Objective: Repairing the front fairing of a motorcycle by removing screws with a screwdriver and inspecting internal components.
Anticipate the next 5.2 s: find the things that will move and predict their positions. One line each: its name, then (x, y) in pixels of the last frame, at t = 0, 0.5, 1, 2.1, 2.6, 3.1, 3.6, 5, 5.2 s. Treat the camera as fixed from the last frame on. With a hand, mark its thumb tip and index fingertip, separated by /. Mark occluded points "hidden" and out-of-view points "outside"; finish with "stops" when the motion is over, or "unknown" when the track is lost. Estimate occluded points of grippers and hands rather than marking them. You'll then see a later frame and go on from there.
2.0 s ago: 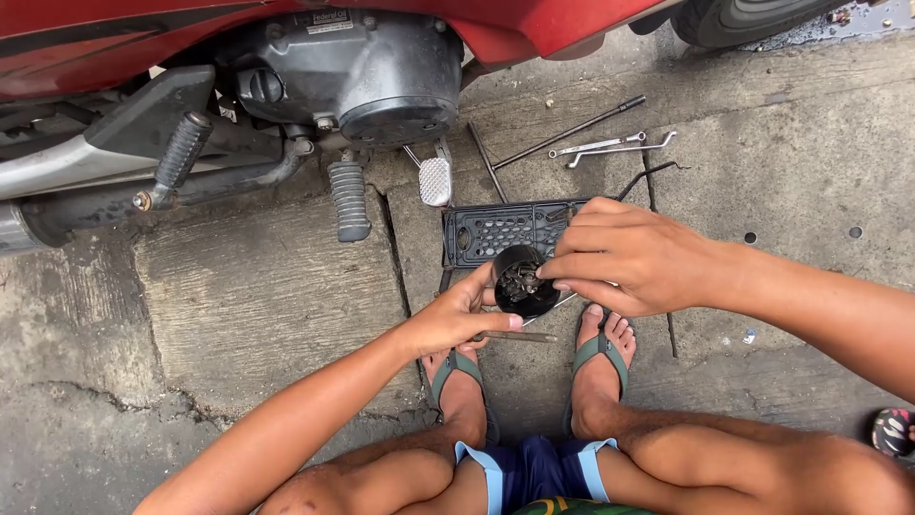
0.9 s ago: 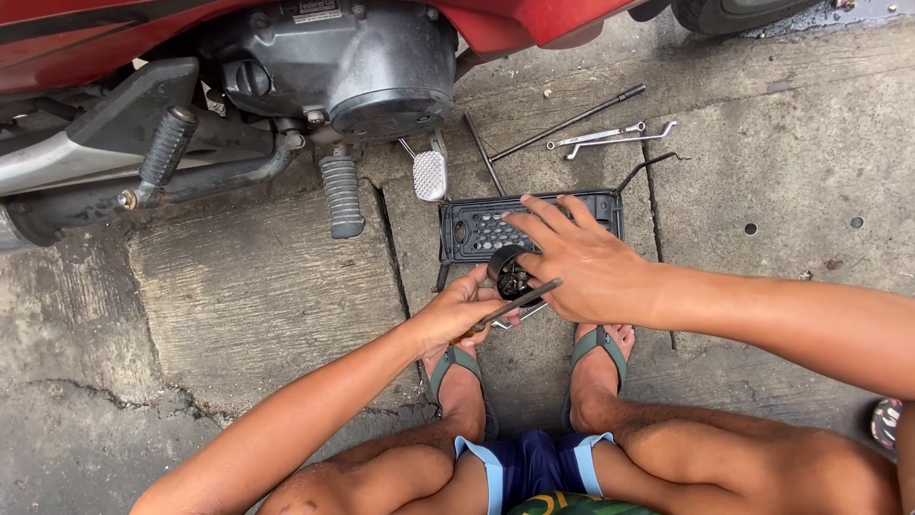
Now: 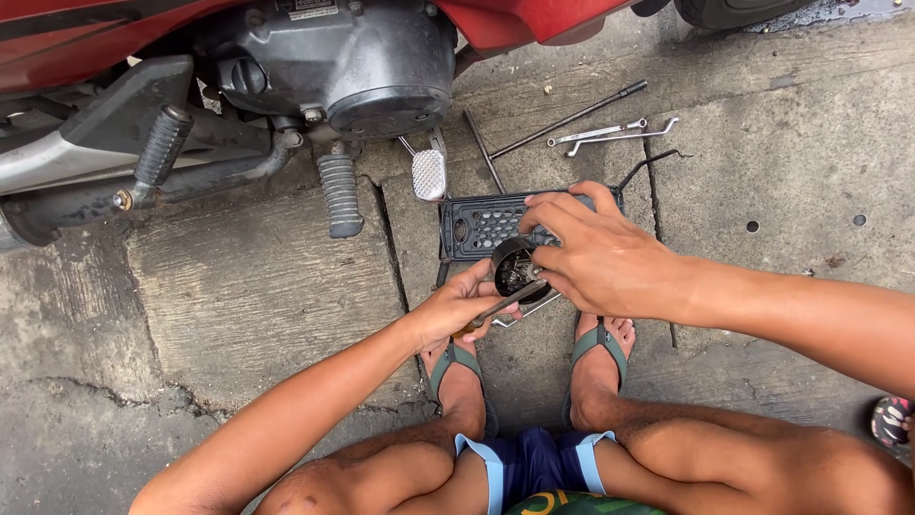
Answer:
left hand: (514, 304)/(517, 279) (512, 311)/(518, 283) (514, 312)/(516, 289) (517, 314)/(523, 293) stops
right hand: (544, 273)/(554, 265) (532, 269)/(543, 271) (535, 262)/(535, 270) (538, 288)/(554, 281) (542, 280)/(556, 269) (545, 278)/(562, 263) (542, 282)/(558, 271) (550, 283)/(565, 274) (559, 292)/(562, 276)

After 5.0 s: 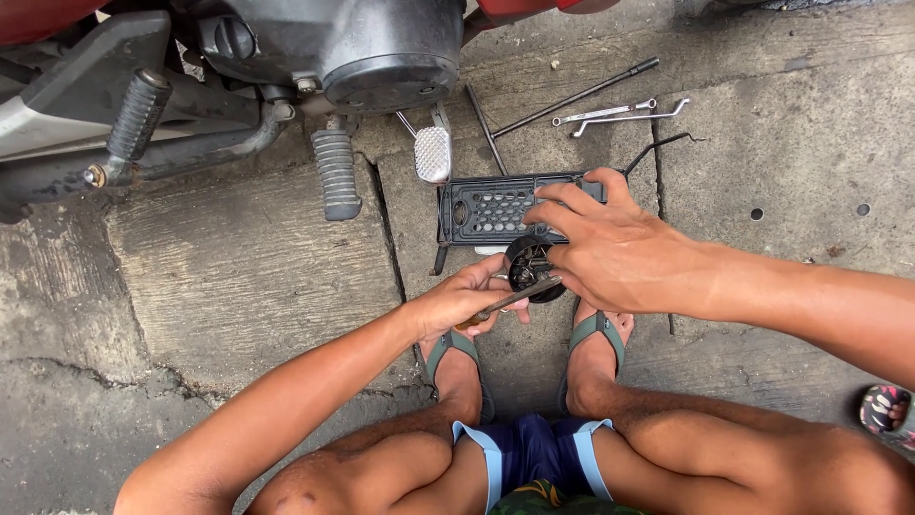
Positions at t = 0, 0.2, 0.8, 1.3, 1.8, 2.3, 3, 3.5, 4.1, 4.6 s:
left hand: (524, 296)/(529, 285) (523, 300)/(531, 280) (520, 304)/(533, 282) (521, 304)/(535, 278) (518, 306)/(528, 287) (518, 309)/(529, 286) (517, 304)/(535, 273) (517, 304)/(533, 278) (518, 302)/(534, 273) (514, 296)/(509, 283)
right hand: (558, 272)/(573, 263) (566, 282)/(569, 265) (574, 291)/(557, 283) (565, 282)/(552, 269) (569, 284)/(560, 284) (569, 290)/(539, 289) (586, 278)/(581, 274) (590, 254)/(581, 254) (584, 259)/(582, 253) (584, 254)/(584, 244)

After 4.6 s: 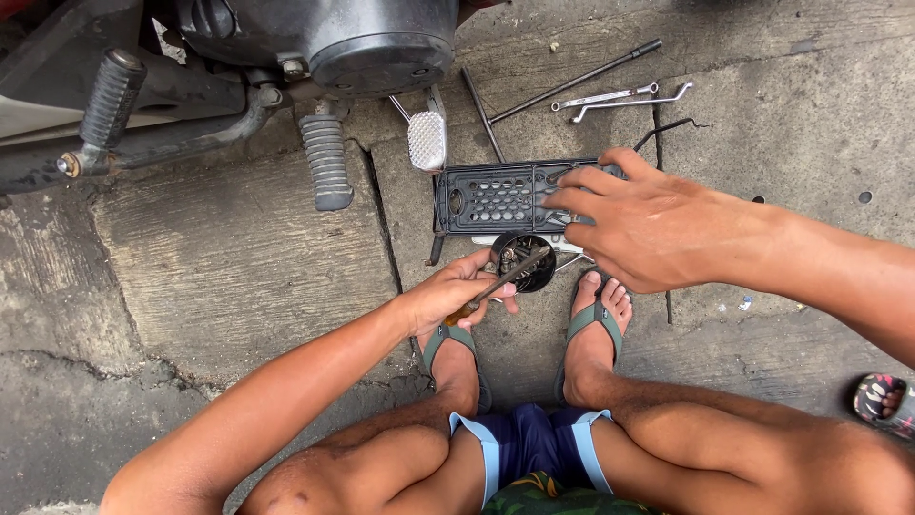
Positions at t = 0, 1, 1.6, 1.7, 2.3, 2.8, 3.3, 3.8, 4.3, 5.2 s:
black cup of screws: (523, 262) (536, 248) (536, 261) (537, 262) (541, 265) (537, 275) (538, 273) (540, 274) (541, 276) (542, 282)
screwdriver: (496, 285) (490, 296) (492, 299) (492, 302) (504, 308) (518, 317) (517, 313) (505, 311) (505, 311) (498, 316)
left hand: (513, 288)/(507, 275) (523, 290)/(546, 247) (520, 298)/(542, 268) (521, 301)/(542, 274) (523, 298)/(543, 265) (530, 311)/(534, 292) (528, 309)/(534, 288) (522, 306)/(535, 289) (522, 307)/(536, 288) (523, 320)/(541, 291)
right hand: (585, 246)/(585, 235) (617, 218)/(617, 215) (626, 215)/(629, 218) (620, 220)/(625, 216) (601, 228)/(604, 221) (572, 276)/(576, 273) (570, 271)/(573, 270) (568, 263)/(563, 265) (570, 260)/(549, 263) (579, 237)/(560, 251)

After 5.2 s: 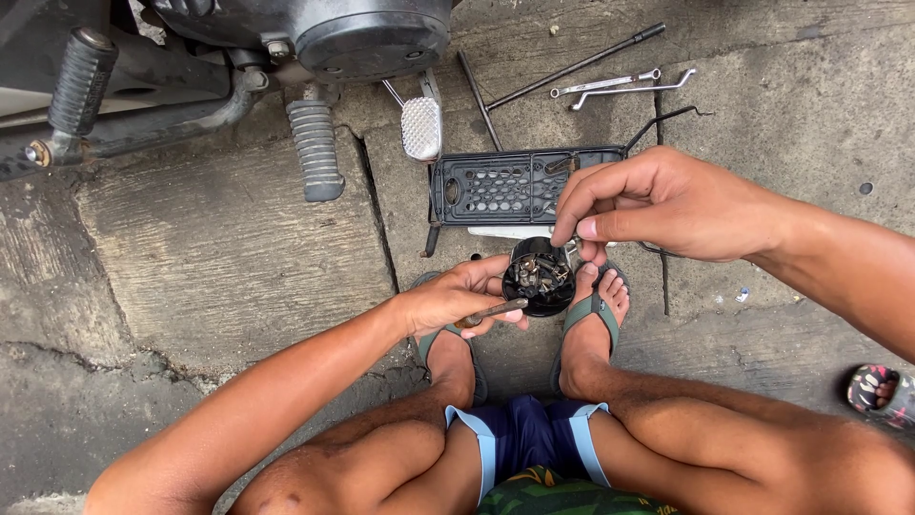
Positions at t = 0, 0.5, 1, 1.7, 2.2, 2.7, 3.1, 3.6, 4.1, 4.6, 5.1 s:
black cup of screws: (539, 276) (539, 276) (539, 277) (540, 274) (540, 274) (529, 274) (506, 273) (485, 264) (445, 245) (439, 245) (442, 256)
screwdriver: (493, 310) (493, 311) (495, 313) (506, 308) (506, 308) (505, 304) (491, 306) (456, 296) (415, 273) (411, 275) (412, 286)
black perforated plate holder with bracket: (528, 186) (528, 186) (528, 186) (528, 186) (528, 186) (528, 186) (528, 186) (526, 185) (527, 186) (539, 163) (545, 188)
left hand: (519, 315)/(537, 285) (520, 314)/(536, 289) (521, 316)/(539, 288) (520, 308)/(532, 285) (520, 307)/(530, 288) (510, 299)/(524, 290) (490, 303)/(501, 280) (467, 292)/(469, 273) (429, 269)/(430, 255) (423, 270)/(436, 252) (425, 280)/(438, 271)
right hand: (578, 231)/(558, 246) (570, 256)/(563, 265) (568, 263)/(559, 266) (571, 268)/(563, 271) (575, 263)/(563, 267) (600, 188)/(598, 169) (607, 188)/(625, 139) (600, 240)/(598, 148) (596, 243)/(599, 147) (614, 207)/(597, 102) (625, 232)/(608, 130)

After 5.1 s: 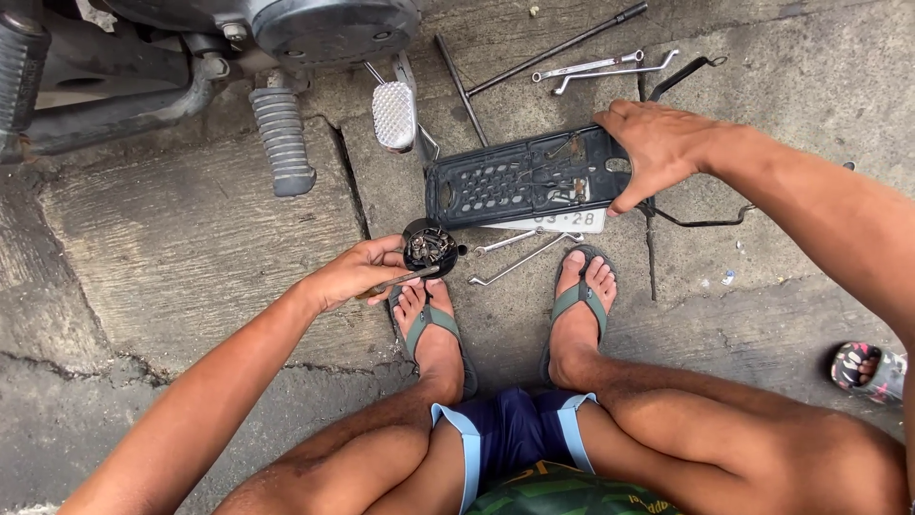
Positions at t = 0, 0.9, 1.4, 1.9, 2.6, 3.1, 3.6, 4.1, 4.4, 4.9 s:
black cup of screws: (429, 249) (445, 254) (445, 254) (447, 252) (446, 247) (448, 248) (447, 249) (446, 250) (454, 253) (474, 257)
screwdriver: (399, 280) (408, 286) (408, 286) (409, 284) (407, 277) (410, 280) (409, 281) (410, 280) (418, 283) (436, 291)
black perforated plate holder with bracket: (532, 176) (529, 128) (533, 90) (507, 149) (511, 124) stops
white license plate: (540, 220) (540, 220) (540, 220) (540, 220) (540, 220) (540, 194) (536, 170) (536, 185) (531, 191) (531, 191)
left hand: (412, 274)/(425, 264) (430, 289)/(446, 267) (429, 288)/(443, 269) (434, 284)/(451, 262) (431, 278)/(440, 259) (433, 281)/(445, 258) (433, 284)/(437, 265) (431, 282)/(440, 262) (437, 285)/(442, 269) (454, 290)/(472, 262)
right hand: (614, 219)/(595, 115) (602, 183)/(601, 50) (621, 151)/(626, 15) (576, 196)/(563, 84) (572, 224)/(565, 183) (560, 239)/(560, 177) (582, 186)/(579, 177) (571, 222)/(568, 205) (563, 214)/(559, 204) (532, 193)/(530, 183)

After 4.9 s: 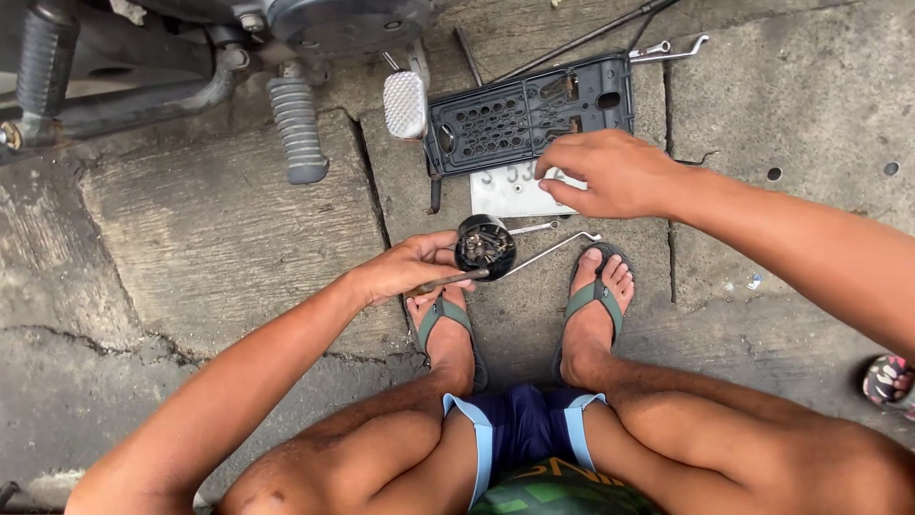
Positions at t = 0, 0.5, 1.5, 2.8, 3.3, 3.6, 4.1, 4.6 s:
black cup of screws: (485, 248) (529, 293) (513, 297) (518, 298) (515, 293) (514, 290) (512, 277) (501, 251)
screwdriver: (446, 280) (476, 369) (466, 377) (484, 375) (511, 364) (529, 351) (538, 318) (511, 281)
left hand: (464, 280)/(483, 253) (495, 340)/(517, 303) (481, 343)/(516, 291) (488, 341)/(501, 313) (497, 335)/(495, 312) (509, 329)/(504, 306) (515, 309)/(510, 294) (494, 280)/(493, 263)
right hand: (545, 185)/(544, 175) (568, 266)/(559, 256) (556, 272)/(549, 265) (559, 272)/(552, 268) (538, 308)/(557, 286) (554, 289)/(565, 290) (541, 257)/(555, 269) (621, 236)/(615, 232)

